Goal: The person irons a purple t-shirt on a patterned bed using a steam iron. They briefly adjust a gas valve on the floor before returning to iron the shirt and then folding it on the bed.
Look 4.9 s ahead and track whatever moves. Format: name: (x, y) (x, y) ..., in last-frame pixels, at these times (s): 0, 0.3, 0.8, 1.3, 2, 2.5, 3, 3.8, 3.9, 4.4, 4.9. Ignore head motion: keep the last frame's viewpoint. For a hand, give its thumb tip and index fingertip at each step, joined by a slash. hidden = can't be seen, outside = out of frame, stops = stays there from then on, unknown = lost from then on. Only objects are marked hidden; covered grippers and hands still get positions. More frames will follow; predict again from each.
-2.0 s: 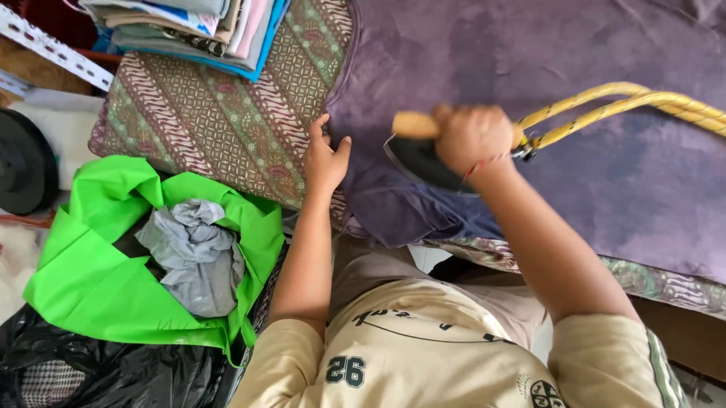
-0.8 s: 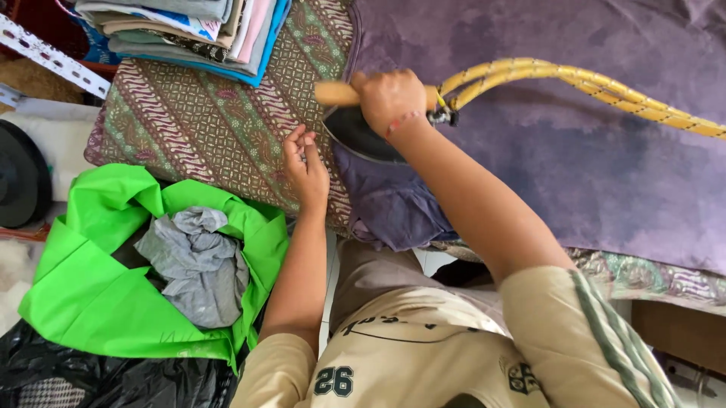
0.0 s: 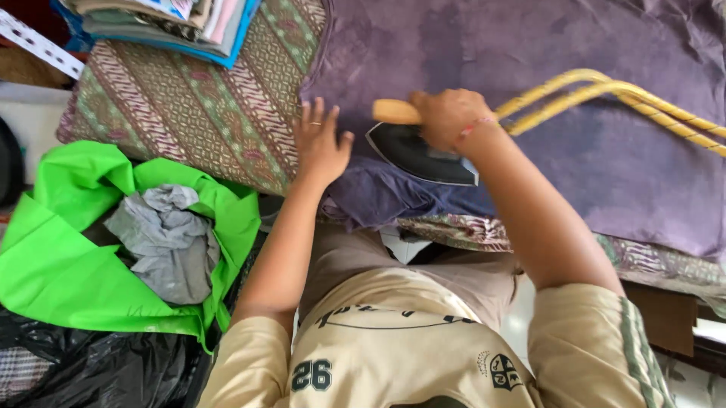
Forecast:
black steam iron with wooden handle: (423, 144) (471, 178) (425, 140) (367, 122) (547, 189) (707, 171) (595, 191) (543, 83) (537, 86) (478, 154) (439, 121)
left hand: (349, 138)/(334, 112) (364, 152)/(337, 121) (344, 139)/(305, 113) (326, 128)/(290, 113) (403, 146)/(377, 118) (419, 152)/(393, 122) (417, 147)/(389, 116) (419, 151)/(397, 118) (417, 150)/(395, 116) (405, 138)/(392, 107) (376, 131)/(352, 101)
right hand: (427, 131)/(426, 111) (483, 165)/(485, 144) (429, 124)/(428, 110) (363, 98)/(354, 88) (563, 174)/(563, 156) outside (619, 179)/(625, 168) (565, 52)/(569, 46) (565, 52)/(563, 49) (490, 136)/(495, 134) (440, 92)/(451, 93)

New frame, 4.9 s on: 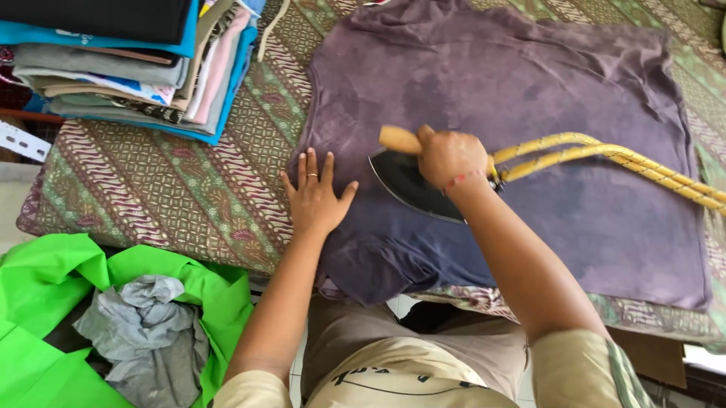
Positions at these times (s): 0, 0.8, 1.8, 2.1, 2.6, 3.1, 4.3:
black steam iron with wooden handle: (420, 176) (366, 68) (398, 180) (414, 140) (357, 75) (371, 91) (373, 173)
left hand: (355, 186)/(329, 155) (357, 180)/(334, 146) (348, 187)/(326, 159) (333, 183)/(322, 162) (333, 176)/(325, 159) (331, 178)/(311, 154) (327, 173)/(313, 155)
right hand: (420, 148)/(431, 148) (370, 26)/(372, 27) (397, 141)/(410, 143) (407, 108)/(411, 87) (346, 33)/(351, 10) (361, 54)/(369, 25) (365, 143)/(361, 109)

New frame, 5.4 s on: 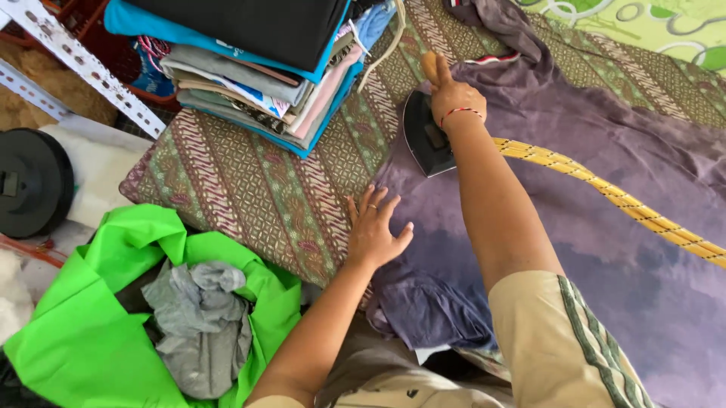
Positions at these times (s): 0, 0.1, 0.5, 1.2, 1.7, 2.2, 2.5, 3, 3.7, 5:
black steam iron with wooden handle: (433, 127) (433, 134) (401, 222) (466, 220) (454, 206) (441, 158) (443, 157) (435, 206) (454, 252) (604, 299)
left hand: (409, 225)/(395, 197) (407, 226)/(393, 197) (363, 215)/(345, 192) (380, 229)/(375, 211) (417, 249)/(406, 221) (413, 248)/(405, 224) (412, 245)/(406, 225) (391, 239)/(386, 221) (386, 214)/(381, 197) (488, 265)/(471, 226)
right hand: (434, 88)/(440, 55) (435, 99)/(441, 66) (392, 200)/(393, 177) (464, 195)/(475, 169) (458, 179)/(473, 157) (438, 129)/(446, 102) (440, 131)/(447, 101) (435, 187)/(435, 159) (461, 236)/(437, 205) (628, 286)/(635, 276)

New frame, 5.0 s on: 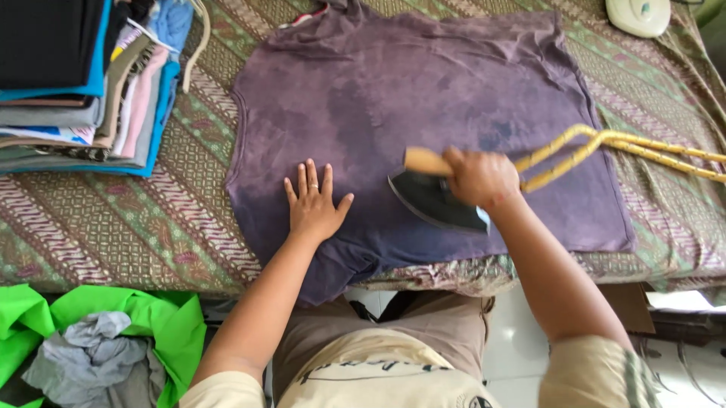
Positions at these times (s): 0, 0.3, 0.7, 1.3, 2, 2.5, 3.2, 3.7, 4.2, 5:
black steam iron with wooden handle: (442, 193) (429, 137) (434, 202) (537, 138) (511, 172) (567, 157) (481, 180) (393, 174) (488, 179) (488, 164)
left hand: (349, 198)/(326, 168) (340, 180)/(325, 156) (331, 169)/(319, 154) (349, 164)/(322, 142) (354, 168)/(327, 147) (356, 169)/(327, 148) (348, 151)/(332, 131) (325, 113)/(332, 108) (332, 164)/(305, 139) (354, 173)/(331, 143)
right hand: (455, 175)/(459, 164) (440, 116)/(437, 100) (439, 181)/(431, 171) (564, 111)/(566, 101) (525, 159)/(524, 146) (594, 131)/(600, 132) (495, 169)/(494, 153) (399, 164)/(389, 147) (510, 162)/(509, 152) (504, 151)/(508, 139)

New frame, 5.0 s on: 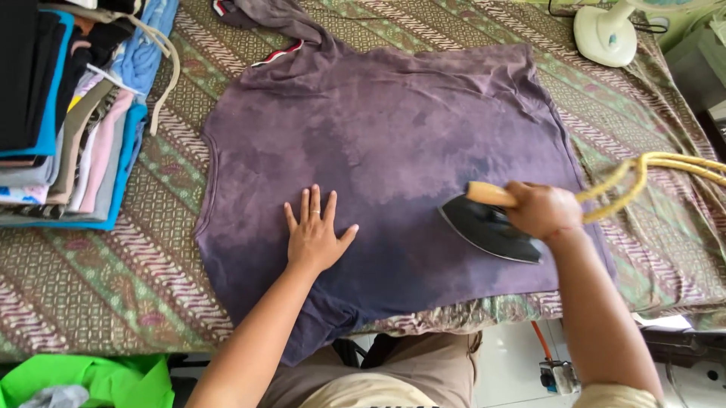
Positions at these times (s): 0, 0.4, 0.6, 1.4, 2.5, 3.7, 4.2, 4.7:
black steam iron with wooden handle: (496, 222) (467, 135) (464, 111) (390, 222) (359, 139) (412, 228) (413, 169) (410, 139)
left hand: (354, 229)/(331, 195) (354, 233)/(334, 196) (352, 234)/(334, 198) (297, 194)/(306, 184) (314, 236)/(299, 207) (316, 234)/(288, 197) (321, 260)/(294, 221) (321, 264)/(296, 228)
right hand: (513, 211)/(517, 197) (480, 110)/(481, 104) (483, 85)/(484, 80) (401, 202)/(399, 191) (371, 109)/(368, 100) (424, 203)/(430, 197) (426, 138)/(428, 133) (422, 117)/(419, 109)

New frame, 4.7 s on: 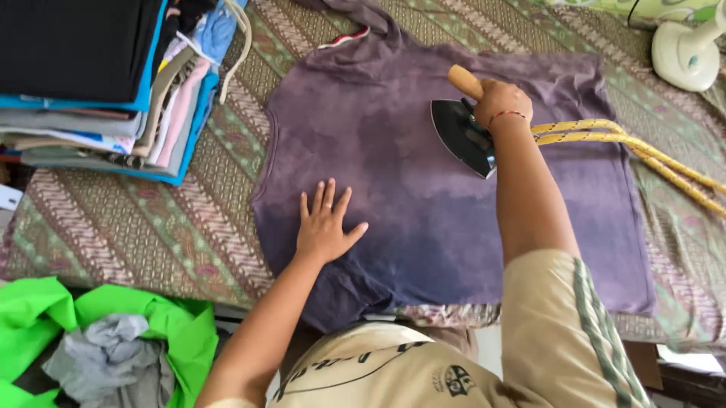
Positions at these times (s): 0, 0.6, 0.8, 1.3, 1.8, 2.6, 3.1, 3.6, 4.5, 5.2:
black steam iron with wooden handle: (467, 129) (443, 249) (431, 232) (412, 153) (382, 170) (416, 276) (488, 179) (486, 143) (538, 247) (560, 156)
left hand: (363, 229)/(347, 191) (365, 208)/(358, 175) (350, 198)/(339, 168) (350, 232)/(342, 201) (344, 218)/(324, 180) (345, 225)/(332, 194) (352, 241)/(336, 204) (353, 238)/(337, 202) (391, 263)/(372, 220) (405, 303)/(394, 234)
right hand: (484, 108)/(482, 101) (453, 227)/(459, 224) (441, 213)/(446, 204) (424, 123)/(423, 119) (389, 141)/(385, 139) (432, 265)/(425, 247) (507, 159)/(512, 152) (503, 117)/(506, 114) (559, 233)/(572, 225) (592, 131)/(596, 130)

